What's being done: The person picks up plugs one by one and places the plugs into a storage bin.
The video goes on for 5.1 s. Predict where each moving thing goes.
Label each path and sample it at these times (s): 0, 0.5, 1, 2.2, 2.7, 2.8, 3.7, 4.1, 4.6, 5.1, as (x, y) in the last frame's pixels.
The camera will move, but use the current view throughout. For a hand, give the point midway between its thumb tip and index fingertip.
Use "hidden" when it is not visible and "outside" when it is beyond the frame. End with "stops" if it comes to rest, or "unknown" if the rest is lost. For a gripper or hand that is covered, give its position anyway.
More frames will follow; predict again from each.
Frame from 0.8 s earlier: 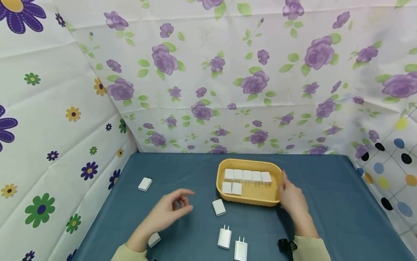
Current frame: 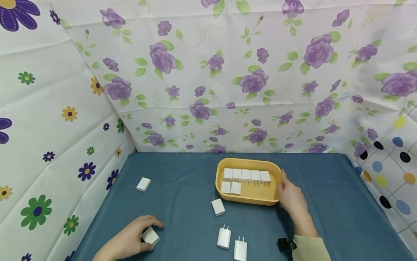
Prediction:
white plug: (150, 236) (150, 237) (150, 237) (156, 224) (162, 218) (165, 216) (187, 206) (196, 203) (215, 196) (235, 190)
left hand: (159, 235) (153, 238) (153, 237) (159, 222) (167, 216) (169, 214) (188, 204) (198, 201) (216, 193) (236, 186)

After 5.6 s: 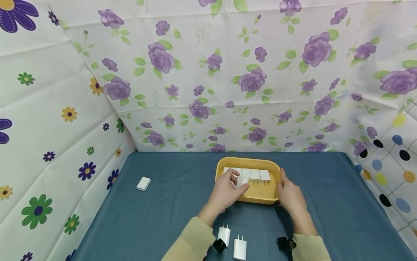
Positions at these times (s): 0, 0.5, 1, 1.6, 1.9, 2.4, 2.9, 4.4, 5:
left hand: (241, 179) (244, 179) (246, 182) (246, 184) (247, 186) (247, 186) (247, 185) (246, 181) (251, 182)

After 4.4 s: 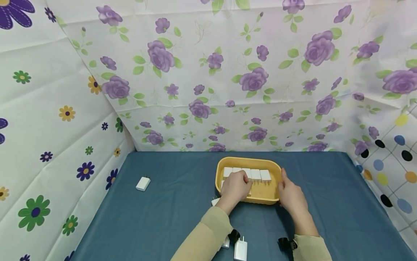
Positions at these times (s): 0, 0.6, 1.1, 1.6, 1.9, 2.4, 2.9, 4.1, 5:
white plug: (240, 251) (240, 251) (240, 251) (240, 251) (242, 255) (244, 255) (247, 254) (252, 229) (259, 204)
left hand: (246, 181) (251, 182) (252, 232) (249, 257) (247, 260) (247, 256) (248, 253) (255, 227) (259, 202)

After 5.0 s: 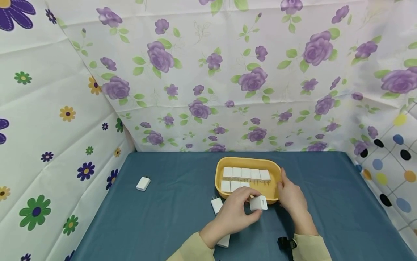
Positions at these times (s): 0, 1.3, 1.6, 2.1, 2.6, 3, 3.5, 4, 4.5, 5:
white plug: (258, 203) (260, 184) (260, 185) (261, 187) (260, 187) hidden hidden hidden hidden (255, 190)
left hand: (258, 201) (257, 179) (259, 183) (258, 187) (256, 188) (257, 185) (257, 187) (257, 187) (258, 182) (259, 173)

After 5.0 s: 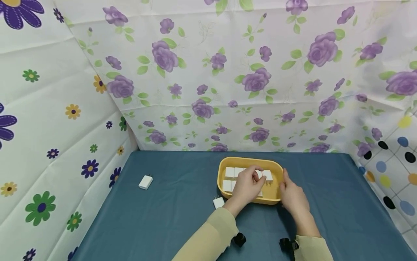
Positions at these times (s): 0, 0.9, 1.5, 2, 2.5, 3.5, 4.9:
white plug: hidden (225, 238) (225, 238) (227, 241) (228, 241) (229, 241) (232, 231)
left hand: (261, 173) (235, 203) (227, 230) (226, 234) (227, 236) (230, 237) (233, 229)

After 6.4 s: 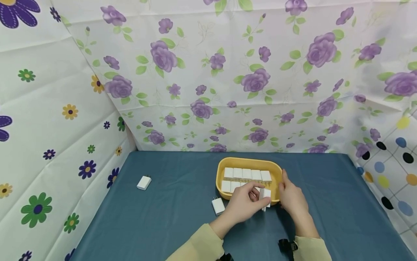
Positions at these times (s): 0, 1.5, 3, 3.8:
left hand: (264, 190) (268, 186) (264, 182) (155, 169)

